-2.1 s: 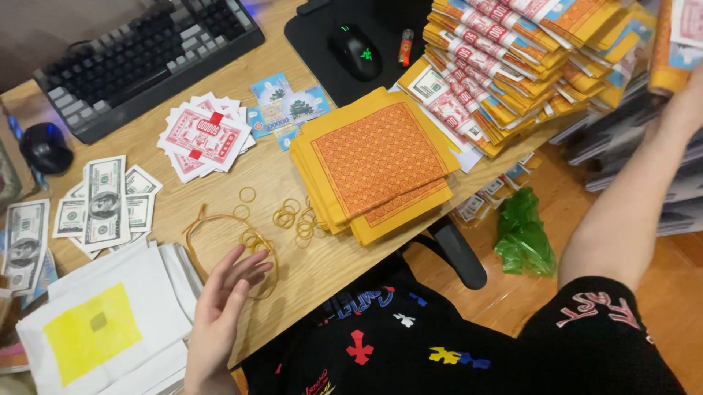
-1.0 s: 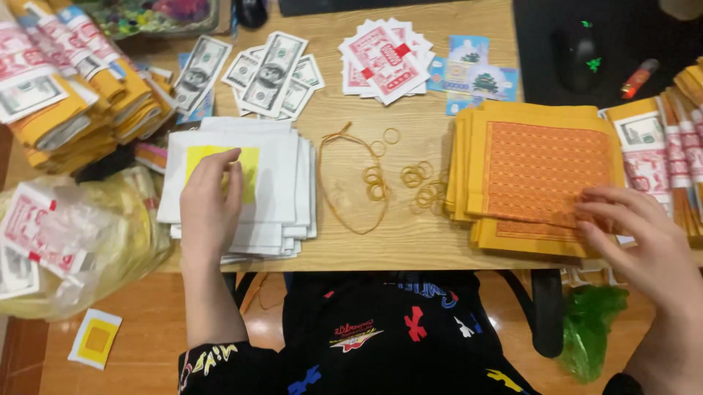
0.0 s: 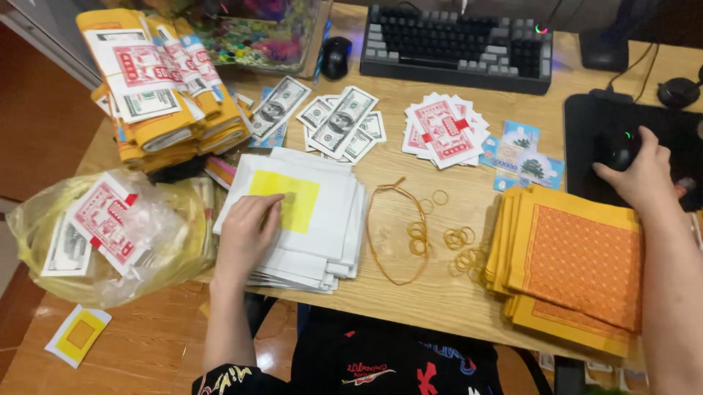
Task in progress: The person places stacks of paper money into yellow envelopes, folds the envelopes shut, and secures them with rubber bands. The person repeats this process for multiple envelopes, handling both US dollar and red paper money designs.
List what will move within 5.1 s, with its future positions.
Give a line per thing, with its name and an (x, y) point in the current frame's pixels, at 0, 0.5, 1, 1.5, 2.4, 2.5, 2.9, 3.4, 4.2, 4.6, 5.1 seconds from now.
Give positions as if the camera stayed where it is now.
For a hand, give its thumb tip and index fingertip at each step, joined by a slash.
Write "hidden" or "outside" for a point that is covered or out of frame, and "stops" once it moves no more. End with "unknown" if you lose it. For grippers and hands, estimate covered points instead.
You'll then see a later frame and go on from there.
black mouse with green logo: (616, 148) (606, 144) (602, 142) (600, 143) (603, 153) stops
white sheets with yellow square: (283, 204) (283, 204) (283, 204) (283, 204) (296, 189) (292, 186) (281, 197) (279, 200) (281, 191) (410, 156) (464, 177)
yellow sheets with orange pattern: (580, 263) (580, 263) (580, 263) (580, 263) (580, 263) (580, 263) (585, 254) (580, 251) (580, 240) (594, 193) (488, 184)
left hand: (277, 209)/(282, 199) (303, 249)/(303, 220) (291, 255)/(288, 220) (286, 255)/(287, 214) (271, 196)/(270, 202) (273, 200)/(279, 195) (293, 256)/(299, 210) (279, 247)/(298, 212) (273, 230)/(293, 200) (389, 212)/(392, 158) (473, 239)/(457, 179)
right hand: (594, 169)/(641, 129) (593, 161)/(610, 125) (591, 159)/(605, 125) (589, 158)/(606, 122) (567, 306)/(561, 264) (555, 321)/(547, 272) (567, 317)/(553, 268) (565, 299)/(555, 266) (596, 285)/(583, 263) (592, 237)/(622, 211) (468, 241)/(494, 208)

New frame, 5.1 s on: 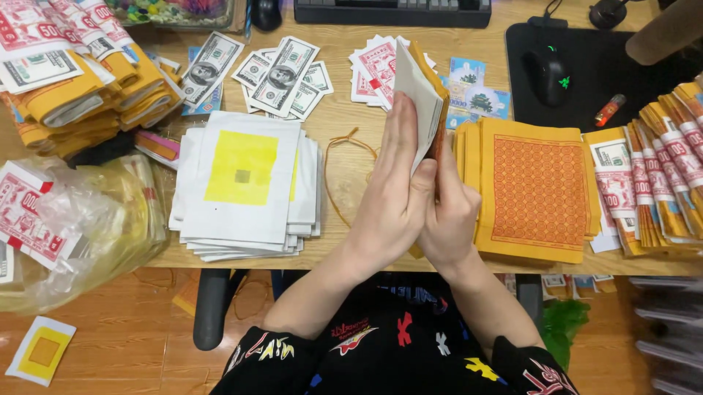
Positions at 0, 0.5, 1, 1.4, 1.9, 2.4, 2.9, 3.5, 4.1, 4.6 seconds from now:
black mouse with green logo: (548, 76) (548, 76) (548, 76) (560, 63) (570, 67) (580, 70) stops
white sheets with yellow square: (415, 104) (405, 171) (421, 175) (413, 193) (432, 205) (429, 205) (431, 219) (434, 165) (482, 264) (444, 213)
yellow sheets with orange pattern: (439, 110) (463, 106) (396, 95) (370, 131) (405, 139) (403, 136) (443, 171) (452, 99) (481, 230) (413, 215)
left hand: (429, 161)/(407, 102) (381, 155)/(335, 103) (396, 178)/(394, 163) (392, 194)/(395, 177) (412, 202)/(417, 190) (409, 203)/(415, 188) (424, 213)/(426, 185) (383, 152)/(388, 147) (360, 250)/(393, 231) (397, 208)/(407, 193)
right hand: (426, 171)/(448, 133) (456, 172)/(464, 142) (474, 129)/(462, 96) (551, 62)/(579, 36) (555, 78)/(578, 50) (565, 49)/(595, 18) (470, 191)/(437, 187) (493, 154)/(484, 139) (531, 199)/(530, 215) (489, 126)/(465, 108)

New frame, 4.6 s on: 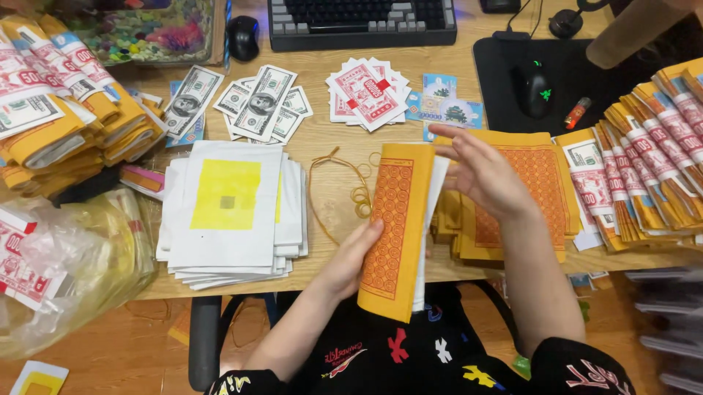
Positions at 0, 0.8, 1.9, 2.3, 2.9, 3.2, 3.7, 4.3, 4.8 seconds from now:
black mouse with green logo: (534, 89) (527, 81) (527, 86) (531, 82) (525, 85) (521, 86) stops
white sheets with yellow square: (428, 225) (407, 246) (410, 229) (406, 237) (407, 234) (406, 231) (407, 229) (407, 227) (410, 222)
yellow sheets with orange pattern: (395, 230) (380, 217) (382, 219) stops
right hand: (459, 140)/(436, 125) (504, 84)/(516, 68) (513, 99)/(538, 64) (518, 91)/(540, 61) (515, 90)/(535, 63) (514, 97)/(529, 68) (507, 101)/(523, 65) (505, 88)/(525, 62) (507, 95)/(526, 63)

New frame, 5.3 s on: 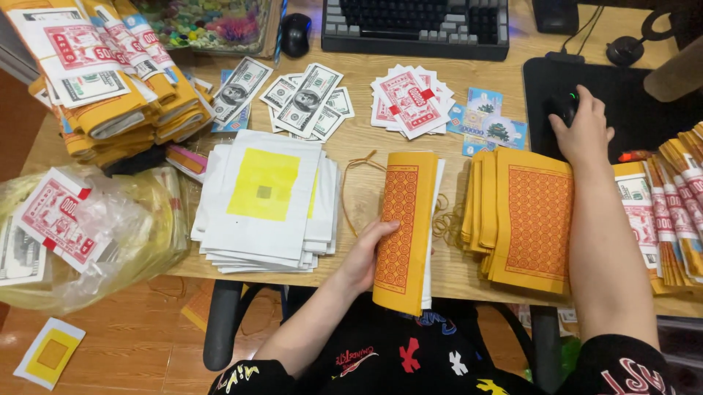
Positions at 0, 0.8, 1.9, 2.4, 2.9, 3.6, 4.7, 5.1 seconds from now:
black mouse with green logo: (567, 110) (565, 106) (577, 113) (577, 112) (575, 111) (586, 115) (586, 112) (592, 109)

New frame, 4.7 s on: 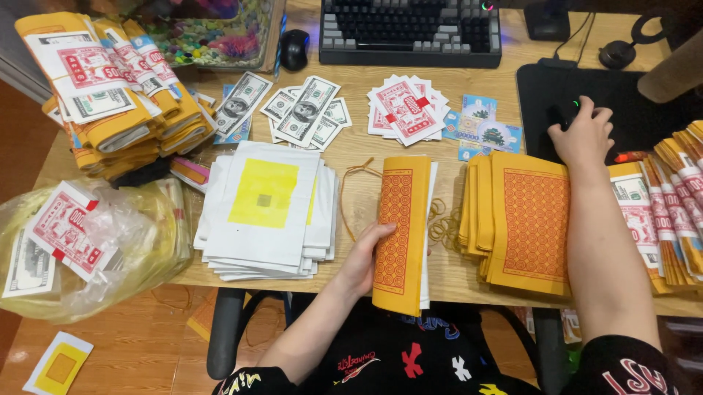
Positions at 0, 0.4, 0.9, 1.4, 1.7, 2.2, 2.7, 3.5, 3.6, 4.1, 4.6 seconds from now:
black mouse with green logo: (569, 116) (575, 114) (570, 110) (556, 109) (558, 115) stops
white sheets with yellow square: (429, 236) (426, 236) (415, 214) (409, 224) (410, 221) (405, 219) (405, 217) hidden hidden hidden (484, 124)
yellow sheets with orange pattern: (401, 235) (400, 233) (390, 216) (384, 221) (386, 218) (382, 219) (381, 217) (386, 190) (383, 178) (397, 192) (457, 168)
blue paper banknotes: (482, 132) (482, 132) (482, 132) (482, 132) (482, 132) (477, 128) (485, 129) (444, 181) (416, 195) (406, 196) hidden
left hand: (395, 226)/(411, 220) (396, 227)/(416, 224) (378, 197)/(418, 206) (379, 201)/(415, 207) (377, 199)/(410, 200) (378, 194)/(397, 194) (371, 198)/(406, 204) (380, 169)/(358, 179) (384, 174)/(363, 173) (392, 185)/(386, 172) (443, 227)/(436, 183)
right hand: (555, 127)/(582, 100) (554, 126)/(581, 99) (552, 123)/(581, 97) (549, 122)/(557, 95) (562, 96)/(587, 71) (483, 128)/(481, 124) (479, 142)/(486, 118) (448, 153)/(438, 165) (429, 174)/(418, 179) (417, 180)/(417, 188) (432, 203)/(451, 170)

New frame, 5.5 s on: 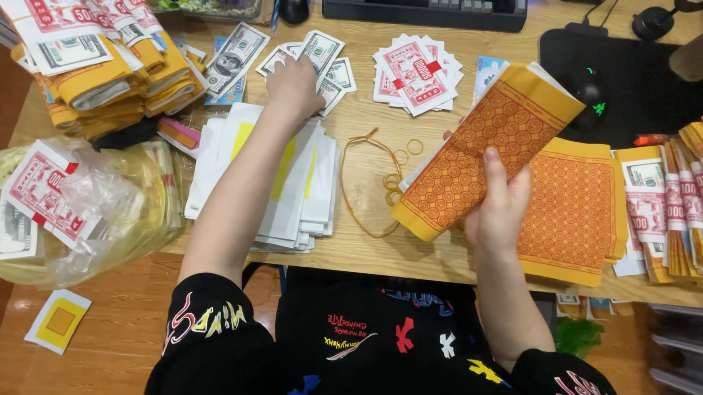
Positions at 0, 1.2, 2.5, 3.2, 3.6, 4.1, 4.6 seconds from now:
white sheets with yellow square: (544, 79) hidden (488, 138) (544, 53) (521, 69) (583, 66) (545, 74)
yellow sheets with orange pattern: (489, 151) (499, 120) (523, 136) (515, 134) (505, 137) (535, 107) (504, 137)
bunch of hundred-dollar bills: (312, 63) (470, 132) (543, 135) (527, 145) (512, 159) (524, 159) (487, 173)
red and white paper banknotes: (416, 74) (416, 74) (469, 27) (456, 132) (436, 143) (469, 179) (439, 184)
left hand: (319, 100)/(303, 64) (451, 189)/(458, 149) (456, 45)/(457, 59) (448, 140)/(464, 123) (424, 163)/(446, 127) (462, 203)/(482, 141) (436, 160)/(452, 126)
right hand: (492, 151)/(506, 130) (464, 134)/(483, 111) (554, 122)/(568, 102) (528, 134)/(560, 108) (511, 149)/(552, 119) (500, 154)/(537, 131) (479, 159)/(517, 127)

